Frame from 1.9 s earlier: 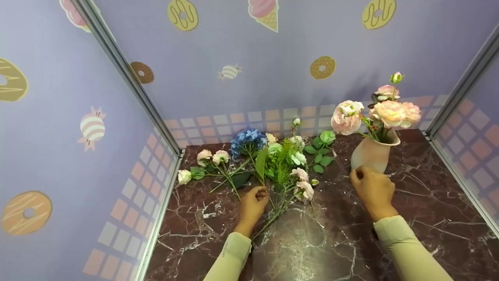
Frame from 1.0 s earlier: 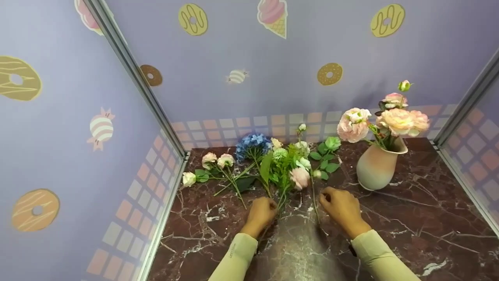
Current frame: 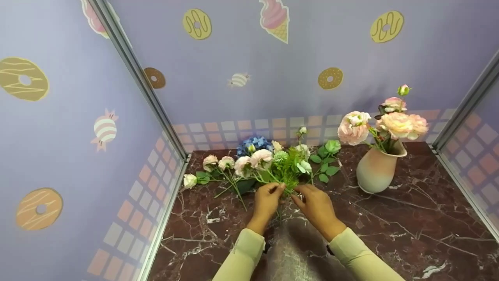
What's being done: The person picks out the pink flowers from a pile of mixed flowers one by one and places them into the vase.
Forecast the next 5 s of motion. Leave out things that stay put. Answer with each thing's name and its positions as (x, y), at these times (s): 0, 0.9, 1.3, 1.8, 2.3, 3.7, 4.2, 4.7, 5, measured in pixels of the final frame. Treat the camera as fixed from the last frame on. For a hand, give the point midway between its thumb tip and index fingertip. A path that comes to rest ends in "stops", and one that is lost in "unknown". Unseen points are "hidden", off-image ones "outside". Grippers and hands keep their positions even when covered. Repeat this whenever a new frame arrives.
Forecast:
pale pink rose stem: (254, 164) (276, 166) (314, 143) (329, 132) (319, 142) (361, 99) (364, 121) (388, 136) (388, 136)
left hand: (282, 185) (299, 187) (297, 192) (297, 194) (295, 193) (294, 194) (294, 195) (260, 185) (234, 177)
right hand: (291, 189) (305, 186) (348, 157) (364, 141) (357, 144) (374, 130) (382, 144) (360, 176) (327, 196)

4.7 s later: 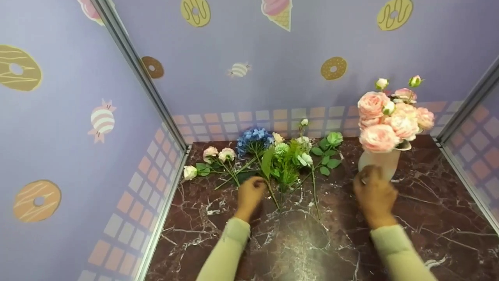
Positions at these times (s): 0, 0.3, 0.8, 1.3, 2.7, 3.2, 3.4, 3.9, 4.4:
pink and cream rose stem: (220, 157) (220, 157) (222, 154) (216, 152) (308, 174) (337, 140) (344, 133) (350, 126) (370, 121)
left hand: (261, 178) (234, 169) (227, 170) (227, 168) unknown
right hand: (362, 169) (327, 189) (319, 198) (314, 198) (330, 172) (361, 134) (365, 130) (373, 130) (383, 137)

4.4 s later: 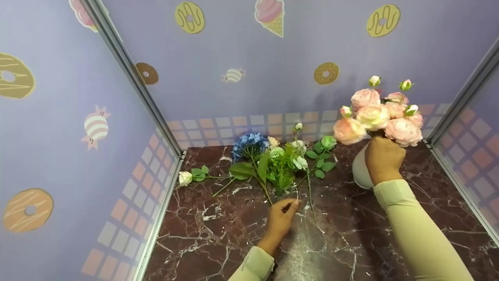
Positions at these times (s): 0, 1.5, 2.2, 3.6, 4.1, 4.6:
pink and cream rose stem: (363, 124) (372, 128) stops
peach and yellow rose stem: (273, 142) (273, 142) (267, 143) (248, 125) (248, 121) (244, 128)
blue hydrangea stem: (250, 145) (250, 145) (250, 145) (228, 166) (232, 164) (251, 143)
left hand: (297, 198) (227, 179) (231, 186) (235, 192) (244, 186) (242, 185)
right hand: (376, 140) (317, 204) (317, 210) (302, 208) (276, 195) (276, 194)

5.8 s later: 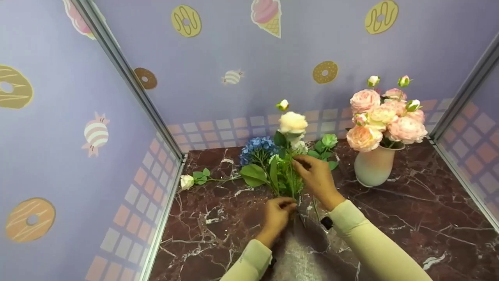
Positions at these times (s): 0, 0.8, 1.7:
peach and yellow rose stem: (292, 129) (332, 141) (358, 127)
left hand: (294, 199) (308, 197) (302, 197)
right hand: (288, 158) (356, 144) (378, 132)

